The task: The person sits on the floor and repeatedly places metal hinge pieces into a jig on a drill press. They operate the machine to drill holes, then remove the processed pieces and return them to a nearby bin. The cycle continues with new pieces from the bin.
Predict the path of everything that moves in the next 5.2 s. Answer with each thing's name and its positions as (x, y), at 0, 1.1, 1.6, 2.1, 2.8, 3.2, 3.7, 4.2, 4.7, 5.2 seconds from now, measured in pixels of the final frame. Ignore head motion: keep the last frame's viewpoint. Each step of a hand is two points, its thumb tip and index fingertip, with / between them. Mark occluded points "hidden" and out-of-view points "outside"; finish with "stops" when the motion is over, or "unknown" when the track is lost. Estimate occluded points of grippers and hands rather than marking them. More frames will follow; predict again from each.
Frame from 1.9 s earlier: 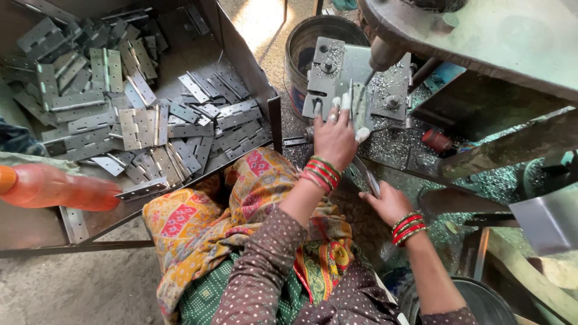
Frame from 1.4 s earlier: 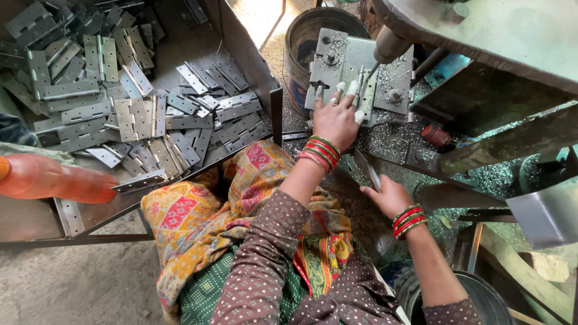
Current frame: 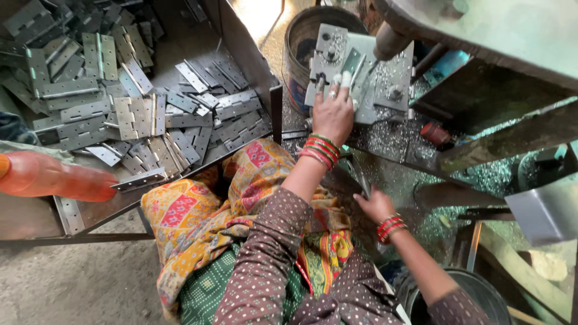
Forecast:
steel butt hinge: (357, 73) (366, 69) (365, 64) (361, 52) (353, 63) stops
steel butt hinge: (140, 180) (140, 180) (140, 180) (140, 180) (140, 180) (126, 184) (178, 146) (335, 98) (337, 111) (337, 111)
metal drill press lever: (365, 186) (374, 181) (378, 180) (372, 181) (387, 175) (385, 177) (382, 179) (372, 174) (379, 180) (379, 191)
left hand: (347, 106)/(346, 98) (354, 104)/(354, 95) (352, 105)/(352, 105) (354, 88)/(353, 82) (288, 131)/(281, 116) (140, 175)/(142, 175) (159, 159)/(158, 146) (319, 90)/(323, 74) (247, 161)/(242, 142) (223, 261)/(202, 236)
right hand: (356, 197)/(371, 197) (364, 193)/(382, 193) (367, 193)/(386, 193) (364, 190)/(380, 191) (373, 190)/(389, 195) (368, 193)/(385, 199) (363, 193)/(381, 195) (362, 185)/(378, 184) (358, 202)/(365, 186) (290, 217)/(292, 213)

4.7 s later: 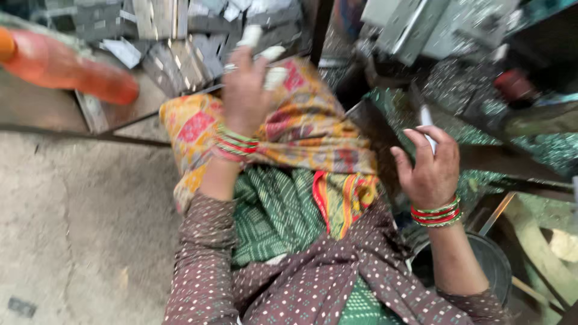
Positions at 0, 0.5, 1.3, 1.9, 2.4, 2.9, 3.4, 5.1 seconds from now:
metal drill press lever: (427, 125) (424, 137) (424, 137) (424, 137) (424, 137) (424, 137) (424, 137) (398, 64)
yellow patterned cloth: (271, 134) (259, 123) (293, 195) (293, 189) (294, 184) (261, 142) stops
left hand: (273, 79)/(269, 53) (237, 187)/(216, 158) (161, 287)/(152, 277) (205, 203)/(237, 193) (244, 121)/(263, 111) (203, 118)/(223, 106) (339, 122)/(338, 87) (403, 117)/(408, 106)
right hand: (396, 146)/(412, 129) (315, 152)/(318, 147) (440, 271)/(451, 253) (419, 265)/(423, 267) (396, 273)/(400, 274) (406, 244)/(413, 245) (431, 124)/(431, 115) (396, 87)/(394, 93)

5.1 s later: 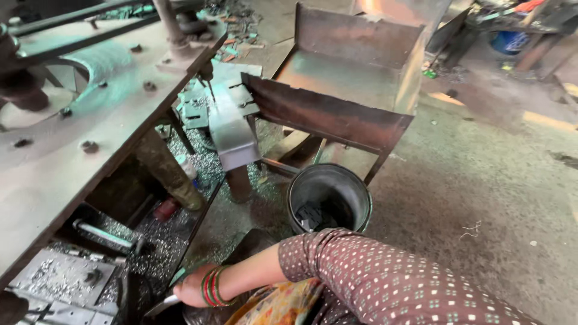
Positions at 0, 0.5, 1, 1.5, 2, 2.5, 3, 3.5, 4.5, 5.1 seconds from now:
steel butt hinge: outside outside outside outside outside (92, 308) (73, 300) (66, 301) (56, 288) (117, 316)
metal drill press lever: (165, 303) (172, 293) (177, 284) (191, 297) (190, 310) (208, 308) (203, 300) (208, 309) (211, 307) (198, 305)
right hand: (188, 298)/(194, 297) (192, 286)/(195, 283) (190, 287)/(188, 284) (199, 310)/(204, 288) (202, 317)/(209, 292) (217, 318)/(222, 299) (214, 311)/(220, 291) (216, 314)/(217, 294) (220, 317)/(223, 297) (200, 317)/(209, 293)

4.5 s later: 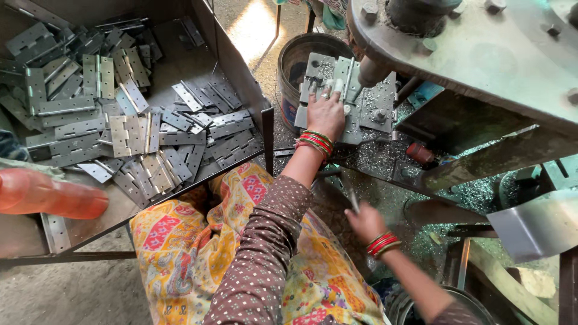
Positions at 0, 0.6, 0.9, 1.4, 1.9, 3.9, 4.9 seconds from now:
steel butt hinge: (348, 80) (348, 133) (366, 133) (333, 115) (346, 123) hidden (362, 95)
metal drill press lever: (354, 201) (366, 193) (363, 190) (362, 190) (367, 192) hidden (367, 213)
left hand: (339, 109)/(338, 106) (342, 158)/(344, 141) (357, 147)/(355, 136) (320, 124)/(313, 106) (344, 148)/(341, 128) (238, 205)/(227, 195) (354, 136)/(353, 128)
right hand: (345, 211)/(359, 207) (354, 197)/(371, 197) (351, 198)/(368, 200) (353, 198)/(368, 202) (354, 198)/(369, 201) (293, 202)/(307, 189) (359, 218)/(371, 216)

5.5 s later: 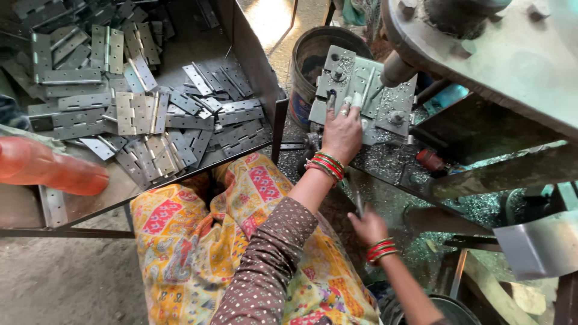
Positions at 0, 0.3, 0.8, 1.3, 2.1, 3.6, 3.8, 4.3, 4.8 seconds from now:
steel butt hinge: (365, 90) (365, 79) (377, 74) (377, 74) (377, 74) (377, 74) (377, 74) (377, 74) hidden
steel butt hinge: (134, 114) (134, 114) (134, 114) (134, 114) (152, 117) (374, 111) (373, 115) (374, 103) (373, 95)
metal drill press lever: (359, 204) (359, 204) (364, 207) (371, 192) (386, 193) (379, 186) (381, 189) (365, 199) (366, 200)
left hand: (356, 121)/(354, 106) (356, 108)/(355, 102) (350, 138)/(350, 133) (178, 152)/(165, 145) (146, 133)/(128, 129) (383, 153)/(387, 123) (374, 136)/(367, 118) (372, 132)/(364, 118) (369, 120)/(363, 109)
right hand: (347, 213)/(363, 214) (350, 211)/(365, 216) (357, 212)/(368, 211) (360, 203)/(379, 209) (374, 201)/(389, 204) (368, 197)/(386, 198) (370, 198)/(388, 200) (355, 208)/(367, 207) (358, 208)/(370, 206)

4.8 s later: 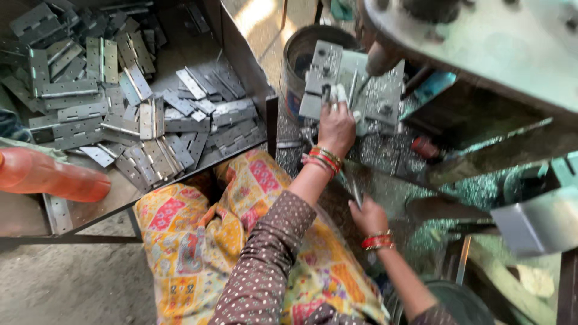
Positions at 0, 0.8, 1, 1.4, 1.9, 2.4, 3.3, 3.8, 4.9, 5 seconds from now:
steel butt hinge: (352, 90) (348, 93) (349, 90) (354, 78) (355, 69) (353, 68) (357, 136) (326, 93) (346, 99) (347, 111)
metal drill press lever: (356, 194) (362, 185) (352, 197) (357, 193) (356, 194) (362, 187) (360, 183) (362, 184) stops
left hand: (348, 115)/(342, 105) (345, 117)/(338, 105) (344, 117)/(337, 104) (350, 103)/(344, 93) (347, 97)/(345, 93) (348, 98)/(344, 94) (353, 145)/(351, 138) (336, 113)/(331, 97) (357, 122)/(343, 109) (354, 136)/(344, 122)
right hand: (349, 202)/(361, 200) (353, 199)/(370, 198) (344, 202)/(357, 201) (350, 200)/(363, 203) (350, 203)/(364, 206) (354, 199)/(370, 200) (350, 194)/(368, 193) stops

